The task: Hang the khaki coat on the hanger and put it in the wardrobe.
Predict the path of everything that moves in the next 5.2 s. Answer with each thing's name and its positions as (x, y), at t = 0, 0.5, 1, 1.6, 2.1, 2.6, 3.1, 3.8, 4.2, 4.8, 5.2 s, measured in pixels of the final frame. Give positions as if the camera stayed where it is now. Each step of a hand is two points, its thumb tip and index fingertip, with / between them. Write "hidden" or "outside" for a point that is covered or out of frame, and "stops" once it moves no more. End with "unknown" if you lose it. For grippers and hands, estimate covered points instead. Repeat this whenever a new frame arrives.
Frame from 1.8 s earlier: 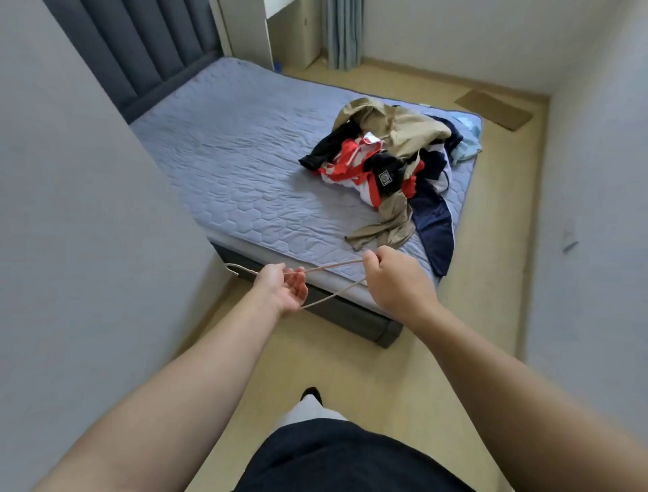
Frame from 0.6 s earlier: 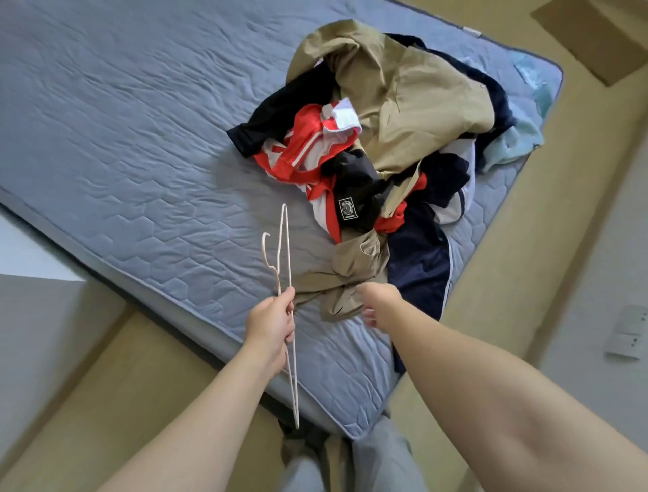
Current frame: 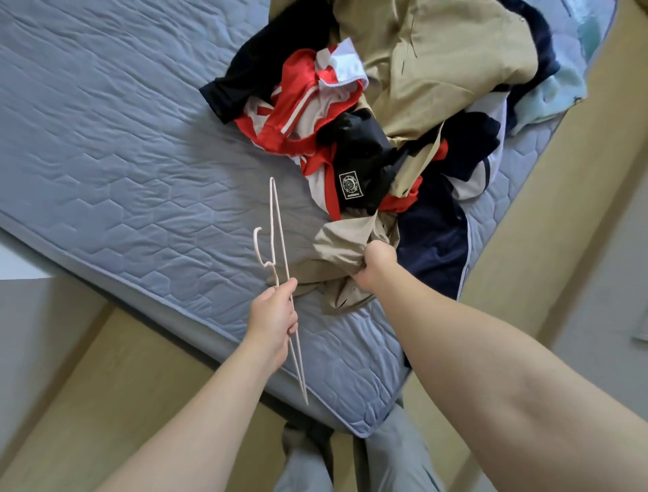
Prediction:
pink wire hanger: (286, 284) (257, 313) (135, 353) hidden hidden hidden hidden hidden hidden hidden hidden
khaki zip-up coat: (346, 254) (317, 286) (300, 314) (277, 386) hidden hidden hidden hidden hidden hidden hidden
left hand: (295, 283)/(288, 296) (289, 257)/(328, 280) (217, 310)/(297, 283) unknown
right hand: (363, 248)/(357, 244) (300, 279)/(305, 329) (326, 488)/(303, 426) (273, 436)/(332, 275) unknown

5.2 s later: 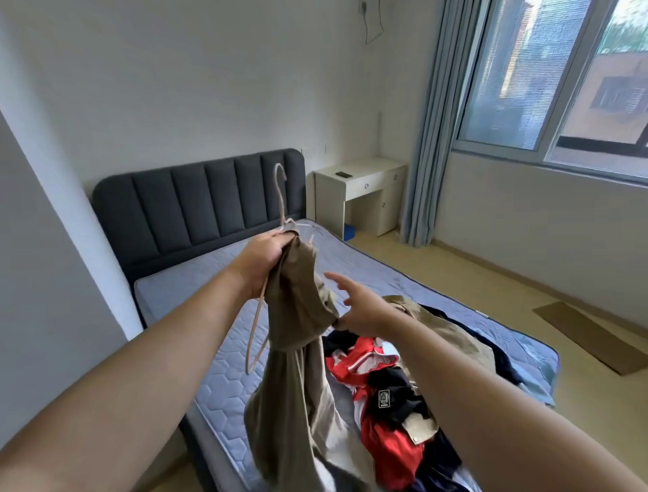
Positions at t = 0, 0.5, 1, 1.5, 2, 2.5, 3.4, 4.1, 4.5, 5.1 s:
pink wire hanger: (273, 264) (245, 254) (232, 265) (206, 273) (260, 332) (250, 327) (242, 322) (257, 315) (174, 296) (246, 357)
khaki zip-up coat: (299, 365) (281, 366) (281, 380) (279, 384) (300, 406) (293, 418) (286, 417) (290, 416) (285, 391) (328, 420)
left hand: (294, 233)/(301, 239) (280, 233)/(259, 236) (256, 235)/(248, 248) (230, 264)/(201, 262) (294, 339)/(276, 330) (266, 331)/(260, 317) (268, 308)/(251, 305) (271, 325)/(248, 316) (191, 270)/(186, 279) (265, 374)/(262, 358)
right hand: (332, 325)/(323, 282) (320, 331)/(302, 327) (265, 347)/(284, 345) (312, 327)/(310, 332) (285, 295)/(285, 303) (281, 307)/(284, 308) (282, 336)/(289, 324) (305, 330)/(308, 327) (339, 339)/(338, 336) (302, 323)/(319, 318)

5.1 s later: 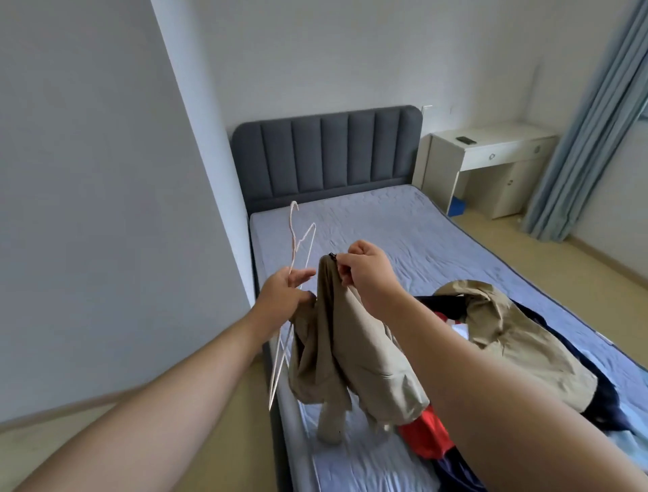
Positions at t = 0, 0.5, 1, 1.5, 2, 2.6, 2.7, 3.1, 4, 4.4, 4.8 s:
pink wire hanger: (293, 279) (240, 299) outside (33, 353) outside outside hidden hidden hidden hidden hidden
khaki zip-up coat: (344, 350) (299, 401) (160, 475) outside outside outside outside outside outside outside outside
left hand: (305, 297)/(305, 284) (258, 287)/(240, 287) (18, 271)/outside outside outside unknown
right hand: (342, 264)/(356, 261) (327, 338)/(334, 332) (361, 474)/(362, 468) (229, 429)/(235, 429) (54, 475)/(58, 472) outside outside outside outside unknown

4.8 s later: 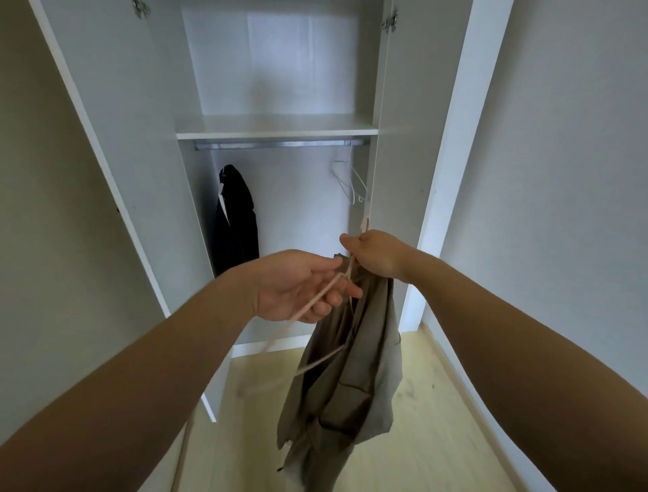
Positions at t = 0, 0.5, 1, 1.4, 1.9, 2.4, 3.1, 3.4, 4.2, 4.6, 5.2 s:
pink wire hanger: (326, 309) (343, 306) (360, 287) (353, 266) (396, 254) (430, 265) (407, 234) (384, 203) (311, 195) (288, 237) (295, 232)
khaki zip-up coat: (349, 375) (322, 340) (306, 308) (299, 299) (343, 294) (380, 306) (365, 282) (348, 265) (296, 295) (292, 299) (305, 292)
left hand: (338, 264)/(351, 302) (322, 244)/(325, 251) (326, 237)/(319, 224) (322, 219)/(335, 212) (346, 207)/(350, 219) (421, 215)/(428, 231) (412, 184)/(409, 189) (377, 150)/(380, 149) (292, 149)/(297, 150) (273, 197)/(269, 205) (297, 193)/(289, 192)
right hand: (342, 234)/(360, 266) (344, 228)/(355, 256) (353, 212)/(360, 228) (342, 184)/(351, 207) (393, 170)/(405, 189) (445, 174)/(449, 206) (400, 342)/(406, 318) (367, 329)/(360, 342) (391, 273)/(385, 278) (405, 190)/(401, 194) (418, 181)/(412, 195)

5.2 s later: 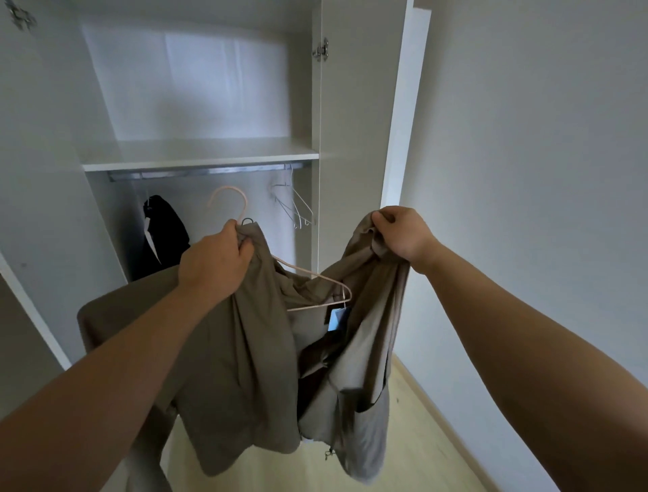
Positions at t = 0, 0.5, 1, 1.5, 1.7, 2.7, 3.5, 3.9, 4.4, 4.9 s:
pink wire hanger: (248, 279) (271, 282) (263, 278) (269, 246) (267, 231) (255, 206) (261, 199) (259, 196) (260, 199) (257, 210)
khaki zip-up coat: (268, 350) (290, 368) (271, 353) (253, 312) (257, 294) (244, 227) (257, 238) (256, 241) stops
left hand: (246, 235)/(236, 233) (279, 246)/(273, 251) (266, 247)/(267, 251) (232, 239)/(228, 248) (225, 224)/(218, 239) (247, 200)/(248, 205) (246, 189)/(247, 192) (240, 188)/(239, 192) (237, 193)/(241, 200) (251, 238)/(247, 230)
right hand: (377, 213)/(371, 227) (324, 239)/(315, 241) (313, 275)/(310, 267) (301, 237)/(299, 238) (297, 225)/(294, 225) (262, 206)/(265, 201) (265, 189)/(269, 189) (262, 186)/(264, 188) (266, 190)/(269, 188) (264, 240)/(269, 237)

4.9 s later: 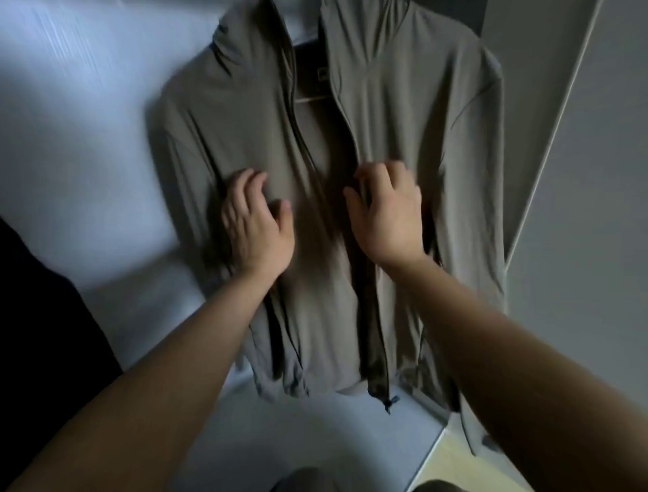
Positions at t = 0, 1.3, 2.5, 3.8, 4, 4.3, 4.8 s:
khaki zip-up coat: (334, 203) (327, 274) (306, 267) (315, 293) stops
left hand: (284, 203)/(261, 179) (323, 374)/(320, 382) (301, 383)/(300, 383) (333, 411)/(331, 411) (334, 413)/(332, 408) (339, 409)/(332, 405) (344, 402)/(340, 402)
right hand: (353, 191)/(363, 177) (338, 390)/(339, 407) (357, 414)/(358, 422) (357, 429)/(356, 434) (358, 429)/(357, 432) (352, 424)/(349, 426) (353, 415)/(350, 414)

